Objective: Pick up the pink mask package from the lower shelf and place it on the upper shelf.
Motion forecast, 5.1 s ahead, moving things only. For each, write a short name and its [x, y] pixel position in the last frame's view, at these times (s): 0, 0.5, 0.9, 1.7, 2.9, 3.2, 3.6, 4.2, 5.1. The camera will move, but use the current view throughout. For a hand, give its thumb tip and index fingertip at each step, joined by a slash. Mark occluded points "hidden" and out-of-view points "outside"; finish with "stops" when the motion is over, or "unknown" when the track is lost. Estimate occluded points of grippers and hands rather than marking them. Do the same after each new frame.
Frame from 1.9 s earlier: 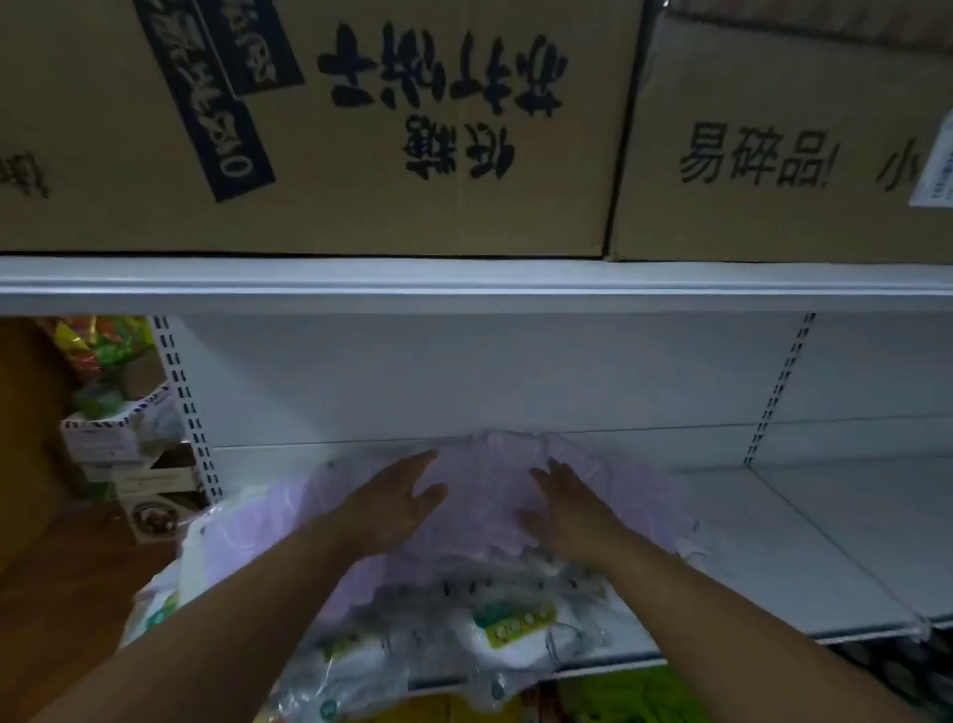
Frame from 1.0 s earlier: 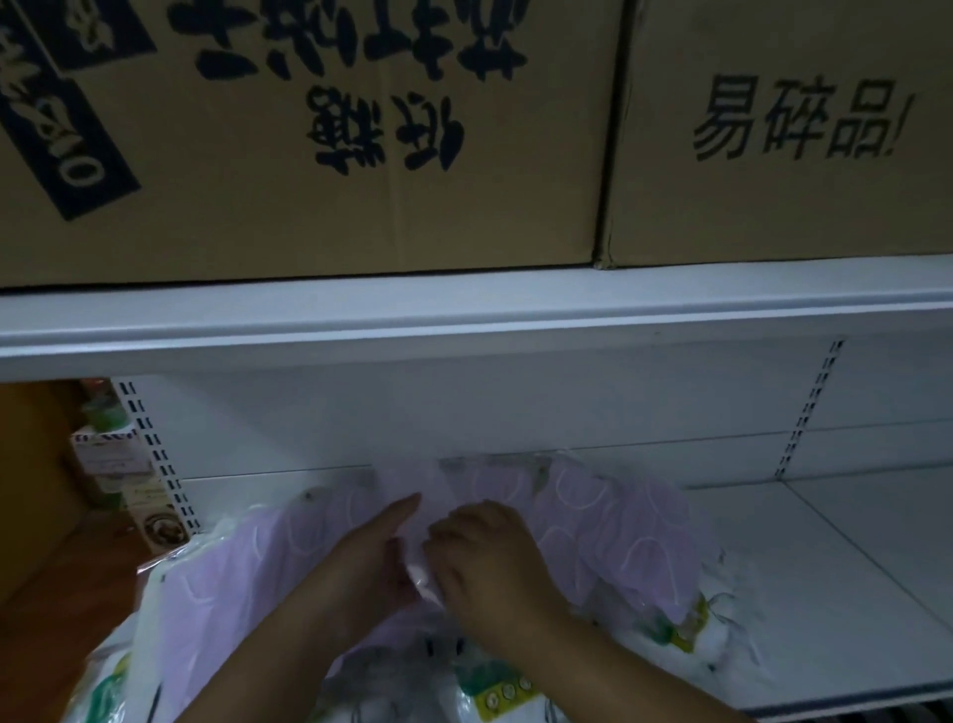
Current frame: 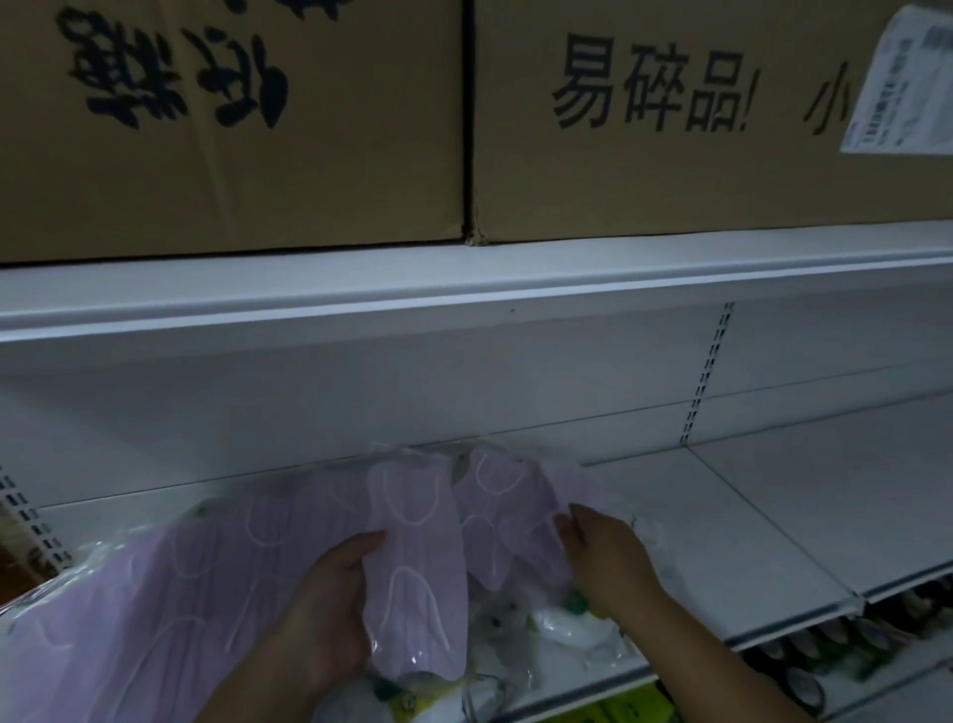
stack of pink mask packages: [415, 566] [402, 563] [400, 576] [403, 577] [387, 574] [358, 583] [405, 580] [670, 658] outside
left hand: [397, 544]/[423, 551] [409, 568]/[440, 576] [387, 576]/[403, 576] [397, 583]/[414, 574] [374, 589]/[398, 562] [348, 598]/[362, 574] [392, 558]/[416, 552] [659, 646]/[681, 654] outside/[915, 556]
right hand: [560, 511]/[558, 516] [386, 632]/[392, 542] [529, 546]/[552, 512] [418, 613]/[418, 528] [433, 551]/[444, 484] [469, 544]/[486, 518] [426, 608]/[416, 528] outside/[672, 690] outside

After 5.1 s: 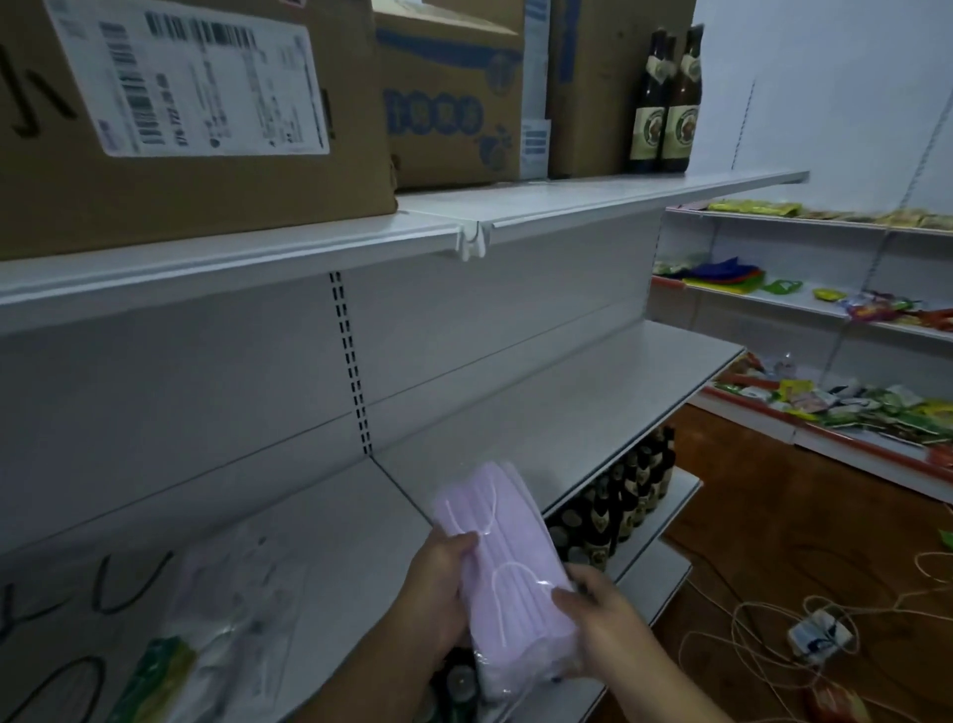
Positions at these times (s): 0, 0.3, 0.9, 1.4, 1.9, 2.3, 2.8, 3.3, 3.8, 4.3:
stack of pink mask packages: [506, 574] [489, 504] [426, 483] [427, 474] [409, 449] stops
left hand: [495, 544]/[487, 518] [473, 469]/[476, 461] [416, 474]/[410, 463] [380, 435]/[347, 428] [48, 666]/outside unknown
right hand: [549, 595]/[546, 577] [532, 517]/[515, 499] [470, 468]/[462, 466] [435, 449]/[426, 428] [247, 626]/[179, 595] outside outside outside outside outside

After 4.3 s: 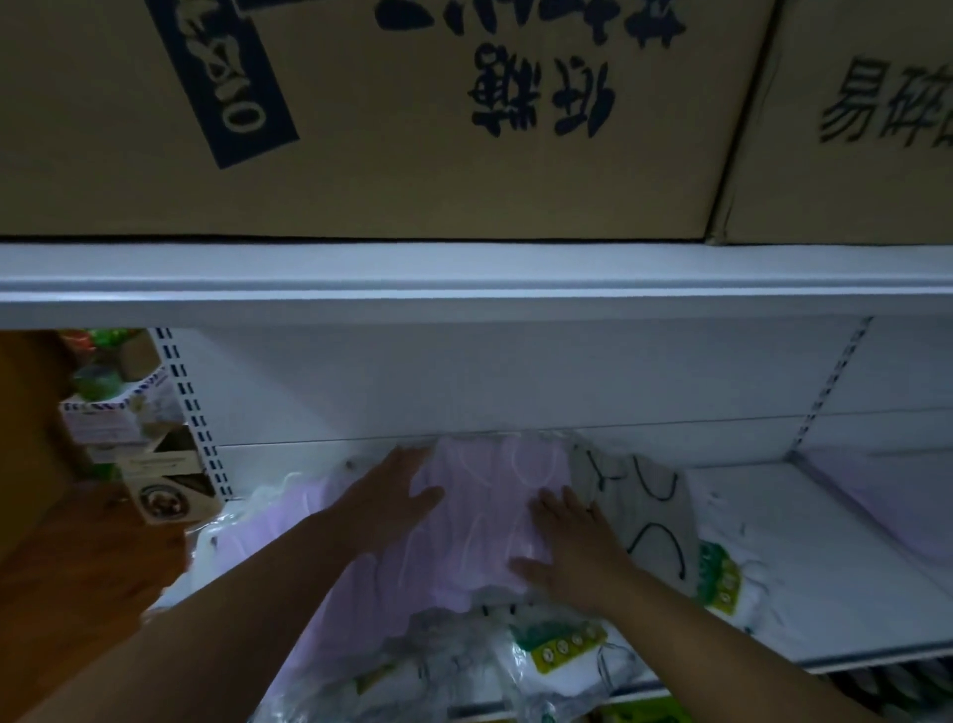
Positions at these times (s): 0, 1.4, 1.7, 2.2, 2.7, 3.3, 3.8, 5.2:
stack of pink mask packages: [462, 514] [408, 536] [416, 533] [372, 533] [392, 529] [354, 536] [364, 530] [439, 508]
left hand: [440, 485]/[432, 442] [399, 528]/[416, 521] [409, 498]/[447, 515] [358, 536]/[375, 524] [372, 515]/[397, 512] [344, 529]/[353, 515] [346, 521]/[359, 514] [418, 493]/[447, 489]
right hand: [507, 556]/[529, 490] [513, 494]/[515, 465] [413, 592]/[420, 499] [477, 570]/[491, 493] [422, 539]/[430, 475] [441, 545]/[457, 477] [441, 493]/[439, 489] [462, 519]/[471, 462]

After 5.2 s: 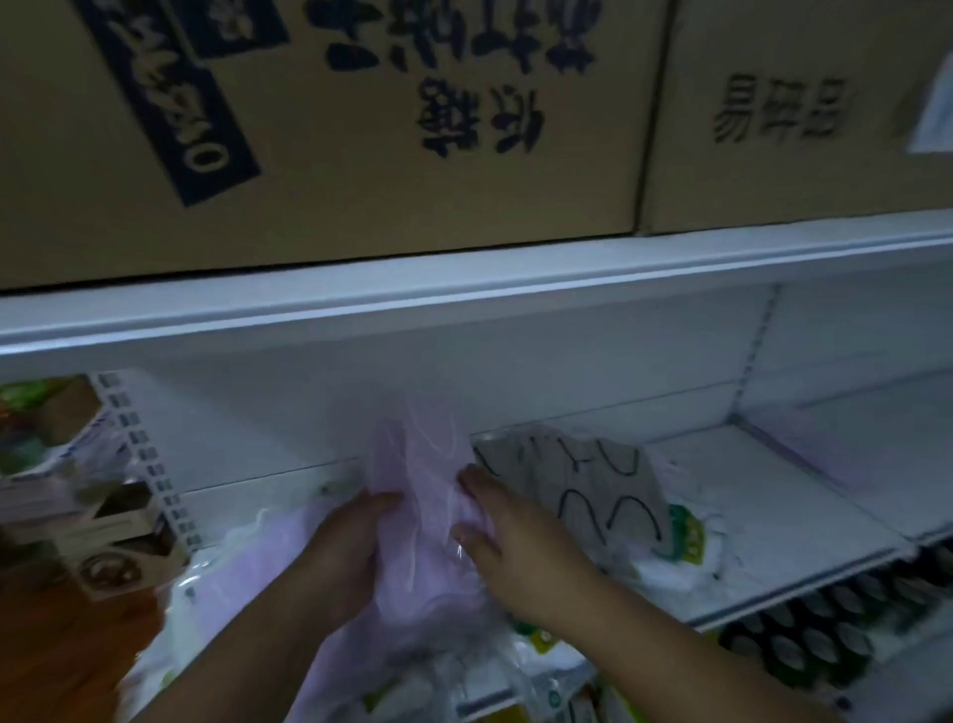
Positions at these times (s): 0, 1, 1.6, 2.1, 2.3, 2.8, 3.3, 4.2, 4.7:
stack of pink mask packages: [426, 514] outside outside [931, 435] [891, 424] [860, 437] [871, 435] hidden hidden
left hand: [404, 502]/[432, 494] outside outside [907, 418]/[900, 426] [851, 415]/[864, 415] [825, 420]/[813, 421] [832, 400]/[802, 392] [726, 451]/[665, 436] [617, 623]/[532, 592]
right hand: [452, 518]/[453, 463] outside outside outside [948, 451]/[946, 450] [904, 448]/[896, 445] [889, 420]/[866, 394] [794, 500]/[735, 454] [741, 667]/[661, 603]

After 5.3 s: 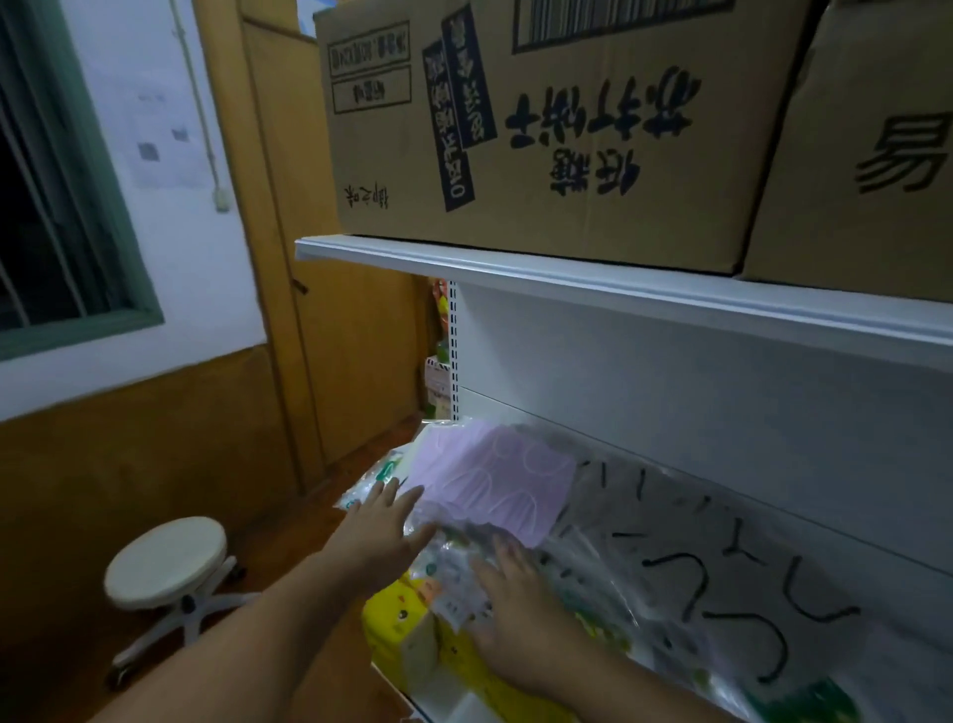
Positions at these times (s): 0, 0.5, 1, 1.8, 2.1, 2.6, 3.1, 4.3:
stack of pink mask packages: [476, 477] [476, 477] [472, 474] [428, 459] [412, 460] [411, 446] [391, 455] [395, 451]
left hand: [433, 516]/[422, 477] [451, 439]/[447, 414] [465, 411]/[473, 401] [418, 440]/[441, 438] [403, 440]/[424, 437] [405, 402]/[434, 430] [385, 438]/[400, 434] [390, 440]/[411, 449]
right hand: [461, 610]/[465, 541] [482, 522]/[515, 453] [507, 490]/[523, 471] [452, 467]/[491, 428] [450, 485]/[493, 453] [380, 448]/[406, 412] [425, 479]/[467, 433] [355, 466]/[387, 423]

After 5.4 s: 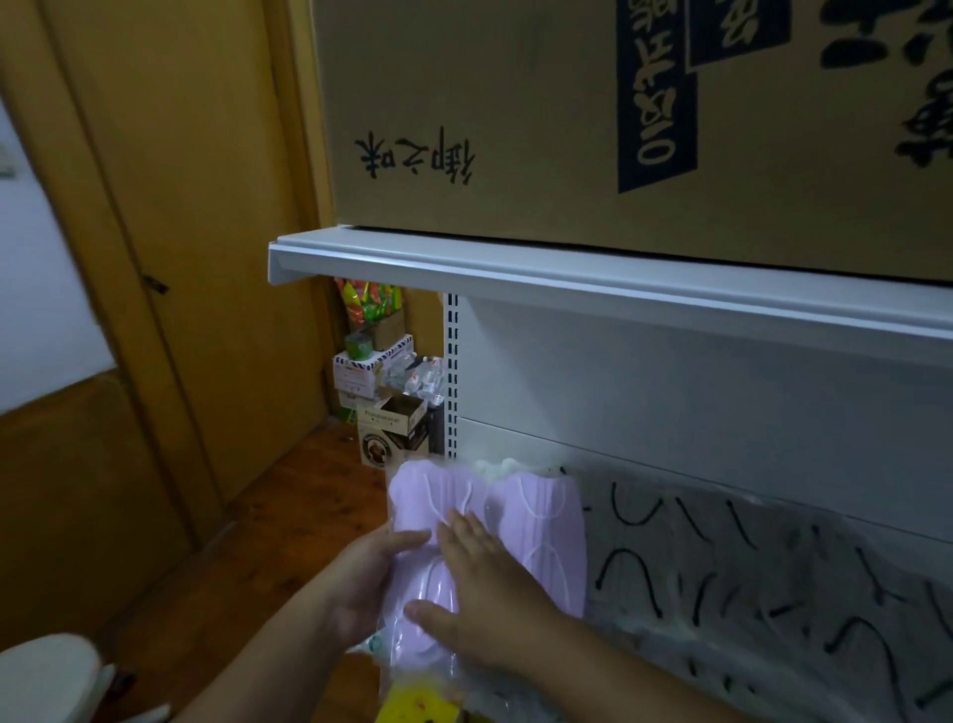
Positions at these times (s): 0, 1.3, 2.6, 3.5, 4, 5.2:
stack of pink mask packages: [435, 564] [409, 539] [814, 706] outside outside outside
left hand: [432, 534]/[447, 528] [407, 511]/[430, 522] [785, 630]/[808, 652] outside outside outside
right hand: [409, 598]/[436, 508] [375, 558]/[422, 465] outside unknown

